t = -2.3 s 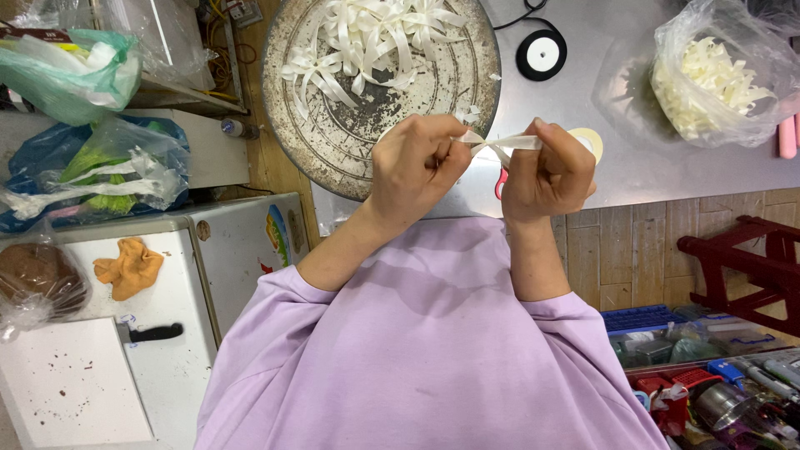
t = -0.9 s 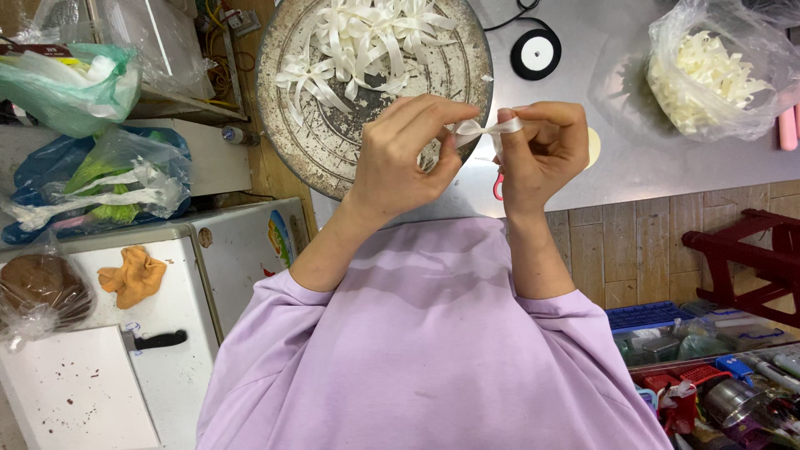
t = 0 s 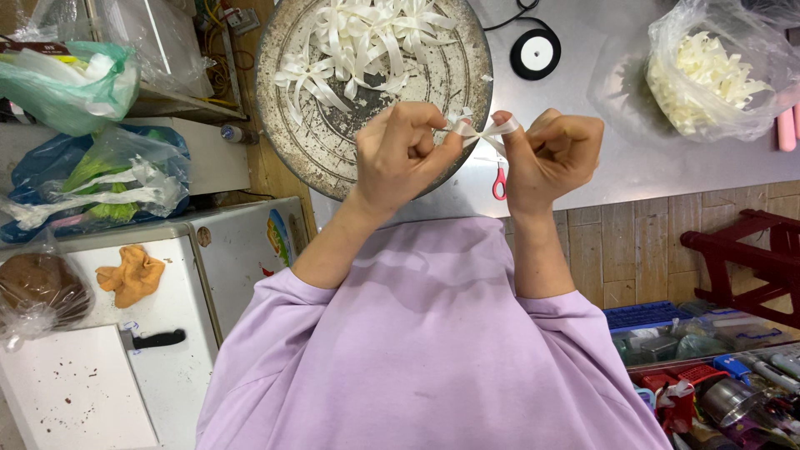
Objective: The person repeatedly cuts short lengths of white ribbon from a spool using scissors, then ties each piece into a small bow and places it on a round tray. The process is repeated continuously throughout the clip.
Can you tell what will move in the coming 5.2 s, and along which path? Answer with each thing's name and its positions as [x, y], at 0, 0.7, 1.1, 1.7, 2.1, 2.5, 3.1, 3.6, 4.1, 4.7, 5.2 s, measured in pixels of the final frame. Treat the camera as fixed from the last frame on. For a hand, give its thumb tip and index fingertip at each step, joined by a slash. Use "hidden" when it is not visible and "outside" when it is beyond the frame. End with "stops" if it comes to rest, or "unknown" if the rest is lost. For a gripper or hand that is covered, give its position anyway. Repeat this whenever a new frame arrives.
white ribbon bow: [480, 135] [482, 135] [481, 137] [478, 144] [478, 140] [477, 136] [474, 153] [479, 146] [481, 142] [460, 120] [467, 118]
left hand: [455, 126]/[435, 120] [454, 141]/[419, 109] [455, 144]/[445, 103] [456, 134]/[438, 130] [456, 129]/[427, 137] [455, 127]/[430, 130] [454, 143]/[427, 106] [460, 136]/[461, 117] [464, 149]/[474, 123] [442, 129]/[439, 90] [453, 128]/[451, 122]
right hand: [508, 114]/[548, 133] [507, 111]/[539, 142] [499, 114]/[544, 128] [497, 127]/[542, 149] [495, 130]/[530, 160] [494, 125]/[527, 159] [485, 147]/[514, 134] [485, 135]/[514, 123] [492, 125]/[521, 125] [473, 140]/[474, 140] [462, 134]/[473, 125]

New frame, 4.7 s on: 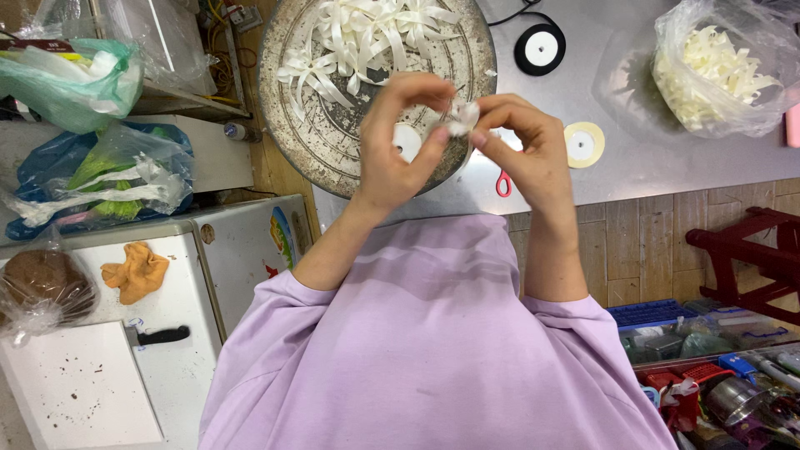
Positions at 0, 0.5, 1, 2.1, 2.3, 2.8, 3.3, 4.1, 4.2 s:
white ribbon bow: [461, 119] [469, 116] [465, 123] [467, 122] [466, 138] [478, 126] [461, 129] [454, 121] [455, 121]
left hand: [443, 127]/[440, 88] [454, 126]/[453, 120] [465, 148]/[464, 144] [446, 130]/[452, 84] [445, 130]/[452, 98] [453, 127]/[459, 112] [441, 118]/[432, 99] [464, 141]/[425, 98] [465, 143]/[425, 99]
right hand: [475, 138]/[476, 138] [464, 133]/[475, 124] [477, 134]/[479, 131] [480, 131]/[474, 97] [479, 155]/[468, 109] [495, 120]/[495, 94] [472, 148]/[486, 110] [468, 128]/[473, 131] [468, 130]/[474, 132]

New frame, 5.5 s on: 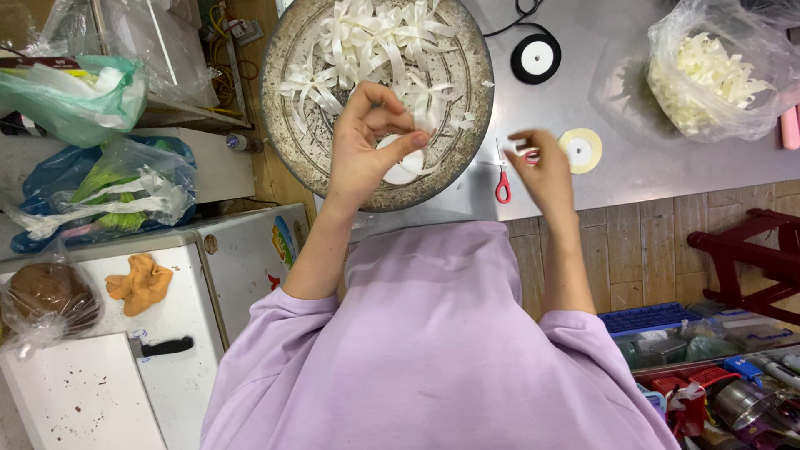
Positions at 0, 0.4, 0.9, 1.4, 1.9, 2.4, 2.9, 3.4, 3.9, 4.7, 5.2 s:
white ribbon bow: [429, 95] [422, 73] [416, 70] [444, 102] [443, 102] [454, 108] hidden hidden hidden hidden hidden
white ribbon bow: hidden hidden hidden hidden hidden hidden hidden hidden hidden [412, 184] [431, 186]
red-handled scissors: [504, 170] [503, 170] [540, 168] [470, 190] [467, 189] [463, 191] [481, 193] [515, 161] [473, 180] stops
left hand: [425, 136]/[397, 111] [416, 117]/[422, 99] [422, 141]/[426, 104] [441, 169]/[448, 127] [439, 175]/[447, 130] [443, 188]/[457, 135] [376, 100]/[372, 48] [371, 134]/[341, 98] [394, 120]/[386, 88] [410, 172]/[416, 165] [408, 190]/[415, 152]
right hand: [505, 154]/[513, 138] [505, 184]/[520, 160] [541, 184]/[542, 167] [475, 231]/[461, 187] [465, 223]/[462, 193] [467, 232]/[459, 193] [474, 229]/[470, 190] [499, 185]/[523, 162] [515, 280]/[509, 268] [554, 442]/[526, 376] [456, 181]/[445, 191]

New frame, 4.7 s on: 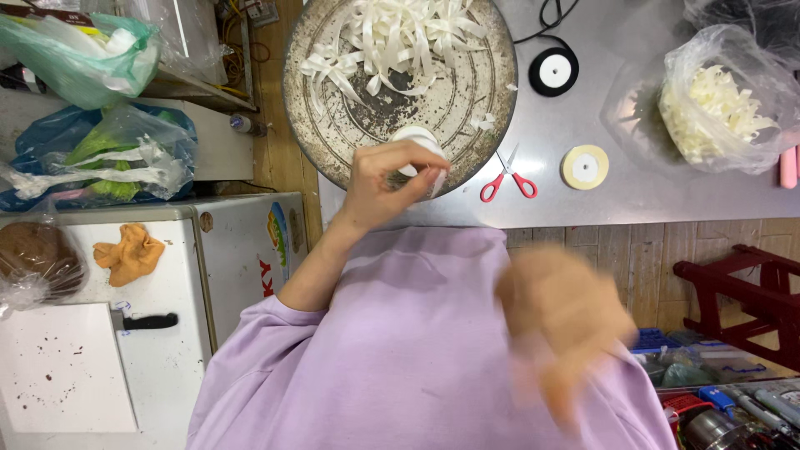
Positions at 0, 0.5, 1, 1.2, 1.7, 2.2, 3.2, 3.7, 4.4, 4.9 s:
white ribbon bow: [438, 181] [455, 185] [513, 132] [544, 139] [503, 135] [512, 121] [499, 127] [493, 143] [493, 120] [490, 124]
left hand: [436, 169]/[444, 162] [434, 186]/[445, 149] [464, 124]/[472, 83] [470, 147]/[492, 114] [466, 135]/[475, 132] [489, 130]/[499, 116] [485, 150]/[490, 120] [481, 131]/[474, 103] [469, 114]/[469, 111] [494, 134]/[474, 74]
right hand: [572, 447]/[545, 380] [480, 184]/[466, 193] [591, 140]/[561, 155] [669, 133]/[619, 152] [559, 137]/[543, 139] [526, 128]/[516, 119] [496, 130]/[487, 126] [501, 154]/[498, 145] [517, 133]/[532, 131] [525, 140]/[539, 138]

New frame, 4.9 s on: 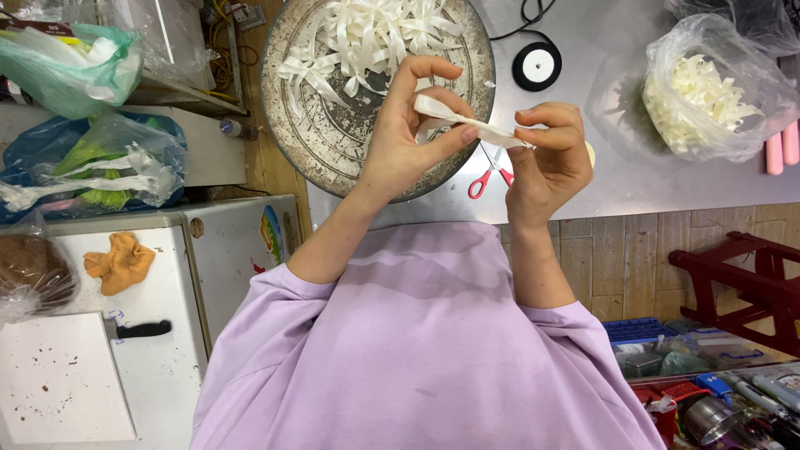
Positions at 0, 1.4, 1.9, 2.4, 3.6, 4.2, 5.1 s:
white ribbon bow: [472, 124] [498, 120] [503, 123] [497, 129] [481, 136] [486, 141] [496, 134]
left hand: [476, 133]/[454, 75] [470, 140]/[452, 103] [459, 137]/[464, 91] [459, 127]/[483, 105] [459, 128]/[469, 106] [459, 133]/[461, 123] [459, 140]/[438, 103]
right hand: [507, 138]/[522, 136] [501, 125]/[506, 125] [514, 128]/[520, 129] [504, 132]/[514, 135] [506, 114]/[507, 94] [523, 121]/[531, 117] [518, 108]/[539, 104]

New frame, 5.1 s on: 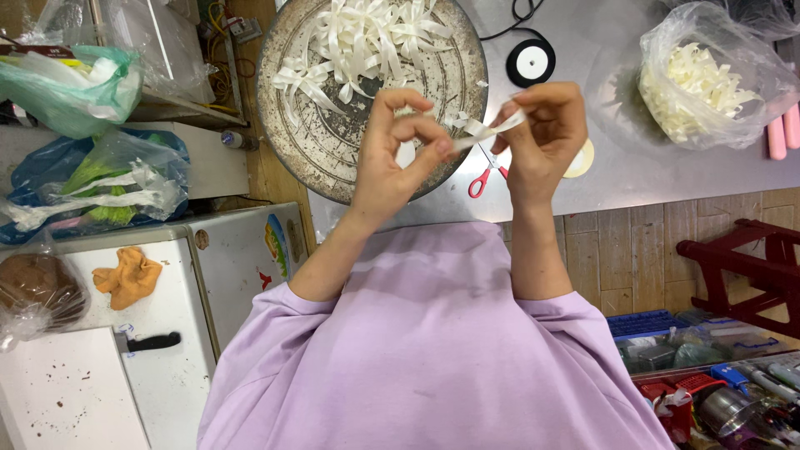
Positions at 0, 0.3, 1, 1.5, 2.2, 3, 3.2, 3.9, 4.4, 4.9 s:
white ribbon bow: [485, 132] [479, 129] [471, 143] [470, 146] [483, 154] [488, 162] [484, 158] [476, 151] [486, 157] [472, 145]
left hand: [448, 140]/[426, 104] [451, 142]/[455, 99] [447, 137]/[455, 119] [447, 145]/[436, 143] [458, 163]/[430, 117] [460, 176]/[431, 125] [450, 160]/[456, 118] [459, 147]/[442, 150] [466, 145]/[434, 152] [446, 139]/[421, 122]
right hand: [506, 105]/[527, 100] [499, 110]/[527, 115] [496, 128]/[500, 113] [491, 132]/[510, 135] [505, 136]/[518, 129] [511, 136]/[545, 148] [499, 136]/[529, 143] [495, 141]/[533, 175] [510, 144]/[543, 177] [505, 140]/[541, 151]

